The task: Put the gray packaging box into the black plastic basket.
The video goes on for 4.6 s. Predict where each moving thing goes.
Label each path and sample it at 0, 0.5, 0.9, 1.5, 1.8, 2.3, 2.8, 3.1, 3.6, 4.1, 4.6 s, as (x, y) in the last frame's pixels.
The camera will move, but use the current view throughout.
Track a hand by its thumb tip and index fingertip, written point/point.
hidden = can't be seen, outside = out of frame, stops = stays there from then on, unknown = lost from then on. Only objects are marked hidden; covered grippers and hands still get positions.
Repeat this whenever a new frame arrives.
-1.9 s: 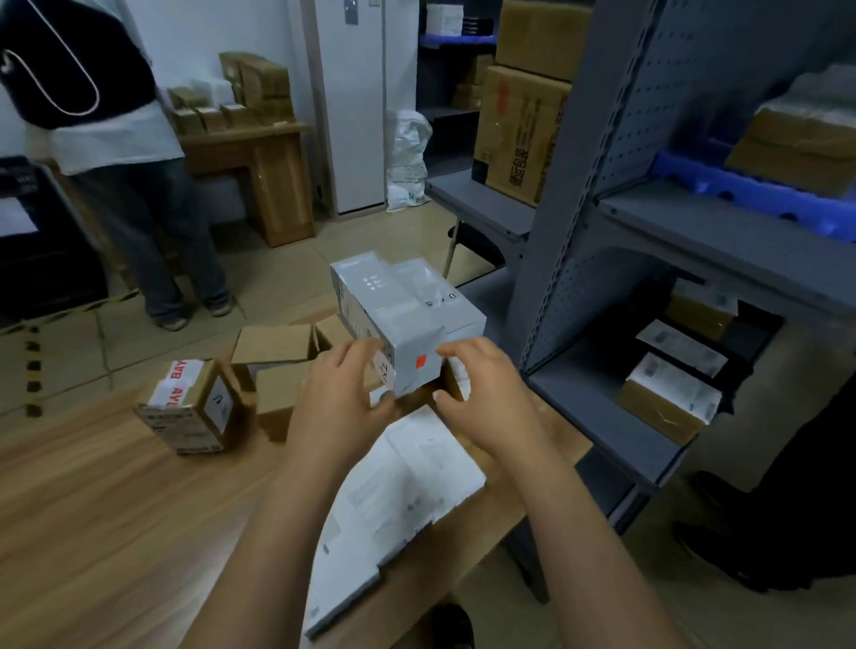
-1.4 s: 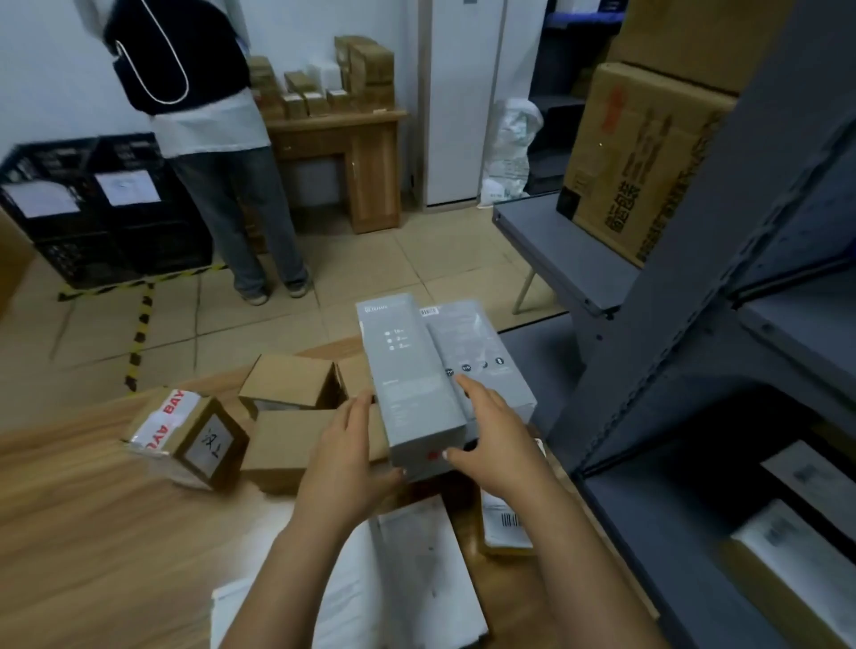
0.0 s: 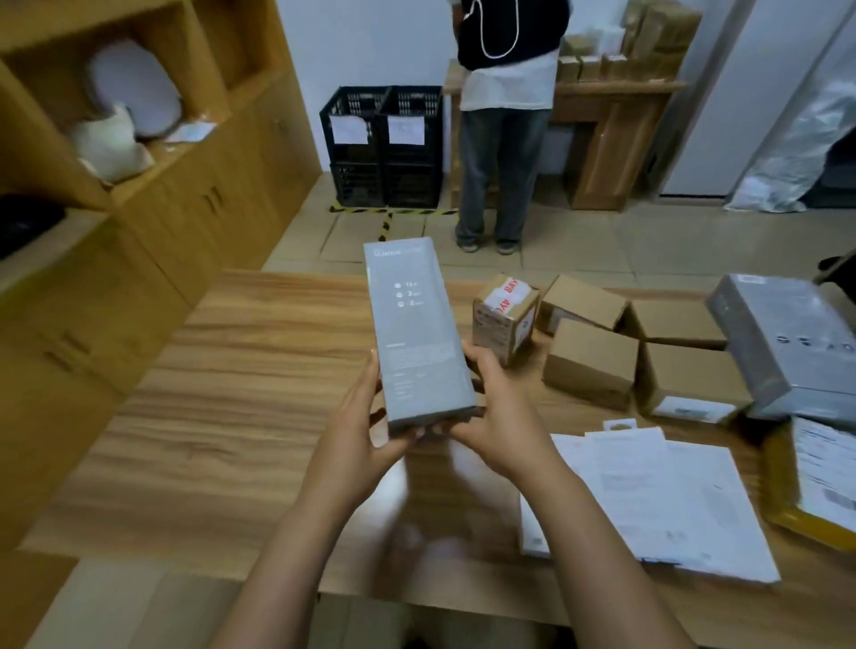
gray packaging box: (417, 332) (378, 408) (349, 424) (308, 427) (252, 431) (207, 467) (236, 465) (232, 449) (233, 279) (363, 72) (550, 61)
left hand: (427, 429)/(383, 344) (379, 494)/(348, 421) (343, 514)/(306, 442) (303, 518)/(249, 455) (264, 511)/(225, 447) (200, 555)/(142, 494) (236, 554)/(177, 495) (236, 538)/(170, 470) (223, 423)/(116, 321) (324, 331)/(188, 129) (486, 329)/(402, 93)
right hand: (430, 424)/(452, 342) (394, 480)/(397, 404) (367, 497)/(380, 418) (336, 495)/(333, 422) (270, 502)/(265, 420) (241, 539)/(231, 457) (263, 537)/(280, 436) (257, 529)/(259, 436) (264, 413)/(275, 286) (381, 320)/(459, 109) (550, 332)/(718, 101)

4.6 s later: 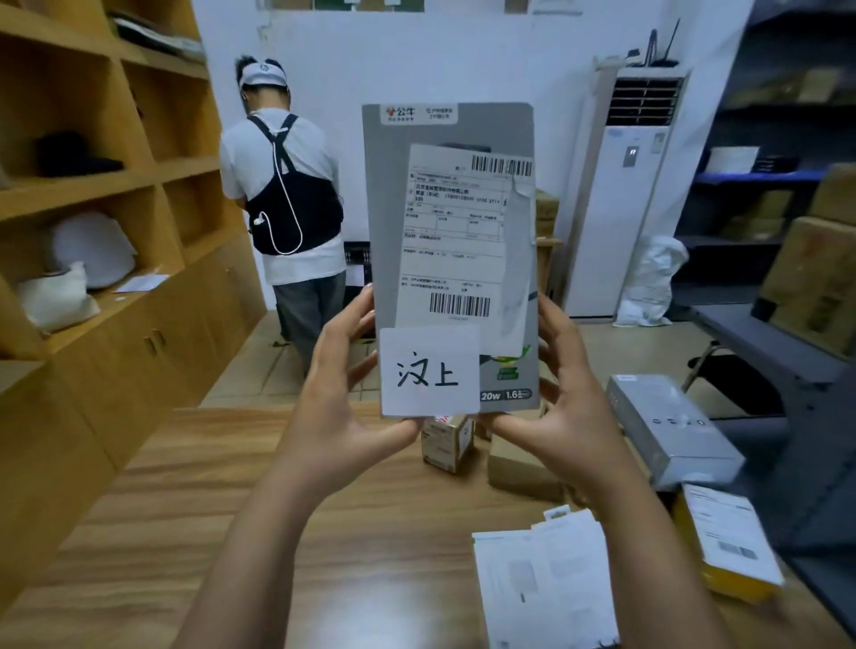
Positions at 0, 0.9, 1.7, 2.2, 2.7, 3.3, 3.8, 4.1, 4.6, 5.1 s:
gray packaging box: (452, 261) (477, 354) (446, 447) (299, 594) hidden hidden hidden hidden hidden hidden
left hand: (433, 415)/(375, 288) (472, 480)/(417, 372) (490, 592)/(390, 496) outside unknown
right hand: (472, 415)/(528, 290) (503, 472)/(526, 367) (512, 568)/(494, 433) outside/(382, 532) unknown

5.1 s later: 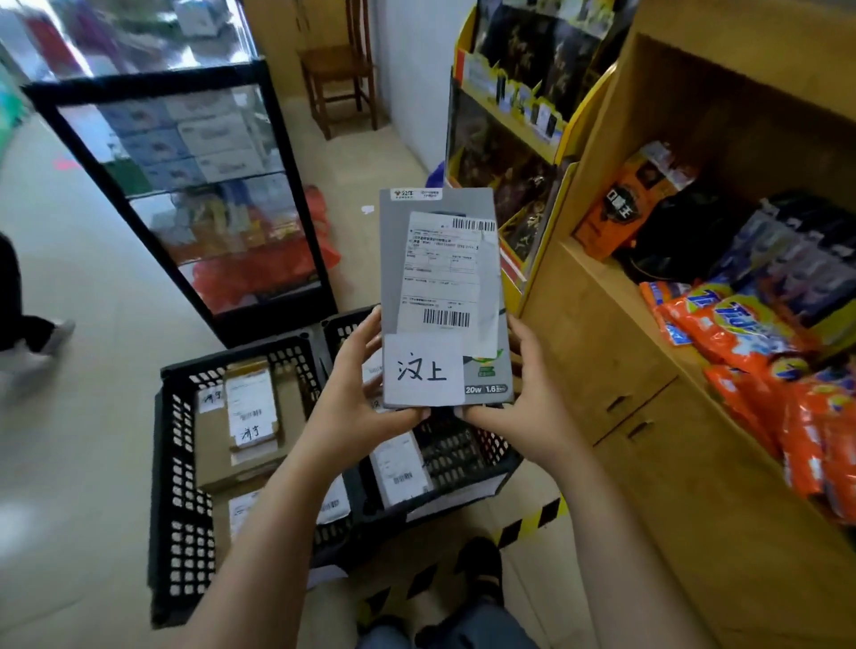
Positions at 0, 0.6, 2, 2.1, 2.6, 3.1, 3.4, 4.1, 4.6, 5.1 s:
gray packaging box: (444, 297) (435, 352) (449, 447) (450, 448) (446, 454) (447, 458) (447, 461) (447, 461) hidden hidden
left hand: (426, 409)/(385, 307) (458, 395)/(409, 346) (444, 476)/(425, 456) (442, 474)/(426, 459) (435, 475)/(418, 460) (429, 495)/(404, 447) (425, 488)/(406, 448) (386, 428)/(362, 408) outside unknown
right hand: (454, 402)/(502, 311) (469, 395)/(474, 336) (469, 456)/(472, 431) (470, 456)/(471, 431) (461, 465)/(466, 437) (456, 479)/(433, 435) (449, 468)/(434, 435) (406, 393)/(389, 377) outside unknown

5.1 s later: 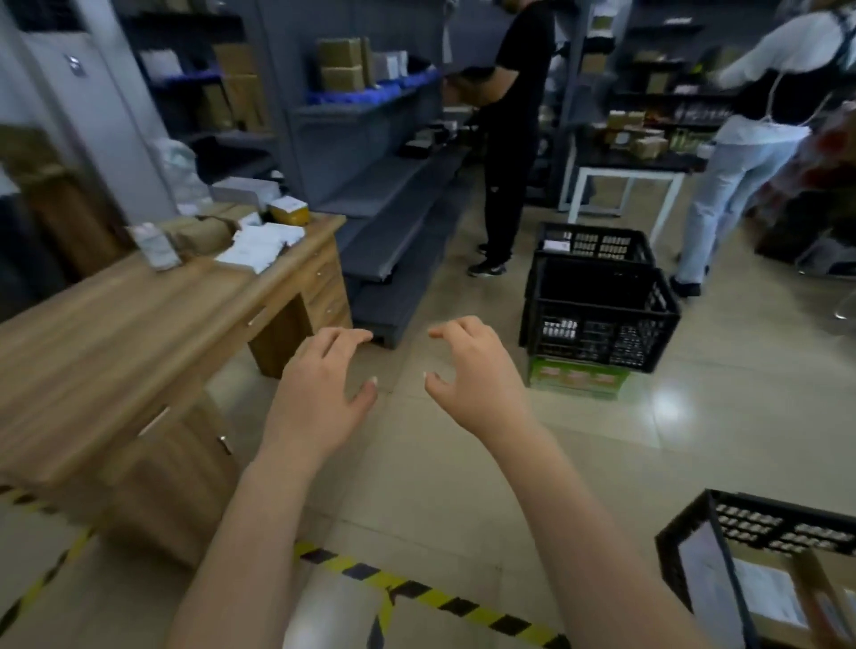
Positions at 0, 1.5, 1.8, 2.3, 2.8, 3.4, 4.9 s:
gray packaging box: (245, 193) (245, 193) (245, 193) (245, 193) (245, 193) (245, 189) (119, 177)
left hand: (374, 379)/(368, 333) (228, 226)/(217, 204) (249, 209)/(241, 191) (256, 179)/(250, 165) (257, 171)/(248, 159) (257, 190)/(240, 179) (176, 183)/(123, 160)
right hand: (428, 374)/(428, 333) (248, 226)/(242, 205) (267, 211)/(262, 193) (271, 184)/(267, 170) (269, 172)/(263, 160) (268, 185)/(259, 172) (173, 185)/(156, 162)

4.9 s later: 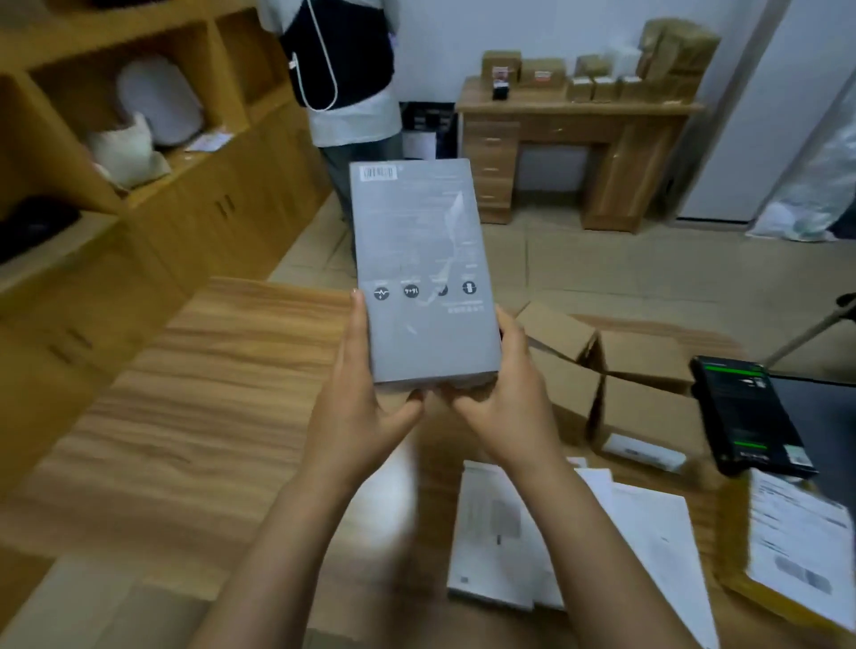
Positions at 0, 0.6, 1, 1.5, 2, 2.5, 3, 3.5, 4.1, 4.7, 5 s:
gray packaging box: (424, 272) (301, 451) (259, 449) (197, 469) (221, 460) (210, 323) (150, 145) (63, 96) (50, 128) (66, 157) (183, 157)
left hand: (433, 391)/(356, 287) (301, 539)/(256, 468) (274, 532)/(209, 454) (190, 555)/(127, 498) (207, 549)/(155, 482) (199, 415)/(137, 348) (95, 275)/(8, 174) outside outside outside outside
right hand: (431, 384)/(482, 302) (295, 544)/(324, 444) (284, 515)/(282, 432) (186, 558)/(202, 477) (225, 540)/(235, 441) (220, 407)/(236, 316) (133, 280)/(171, 173) outside outside outside (44, 456)/outside

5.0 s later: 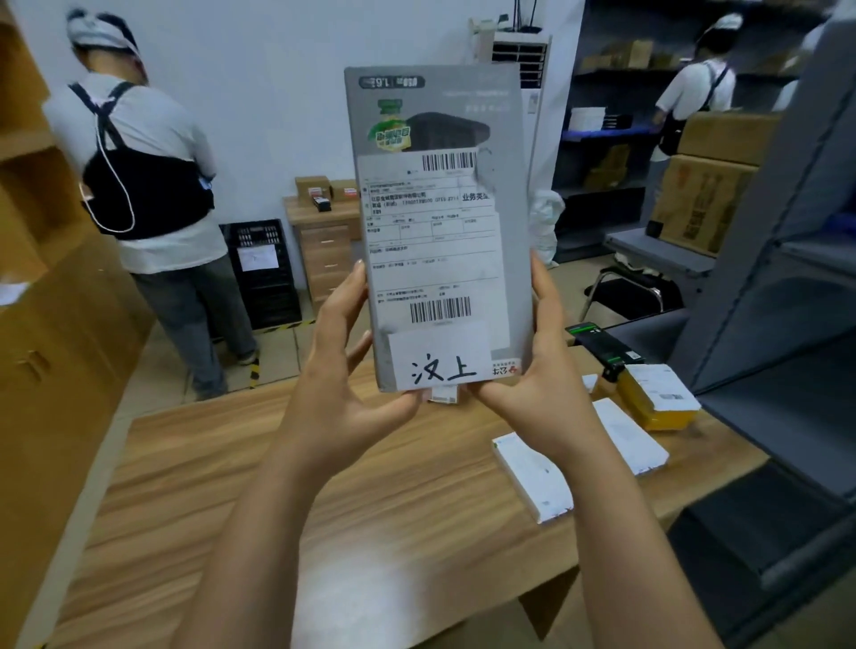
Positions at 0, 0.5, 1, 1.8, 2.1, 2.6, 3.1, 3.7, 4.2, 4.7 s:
gray packaging box: (440, 227) (530, 280) (469, 333) hidden hidden hidden hidden hidden hidden hidden
left hand: (431, 395)/(368, 270) (536, 410)/(477, 310) (501, 454)/(427, 368) unknown
right hand: (457, 378)/(521, 254) (549, 396)/(589, 291) (505, 442)/(514, 337) unknown

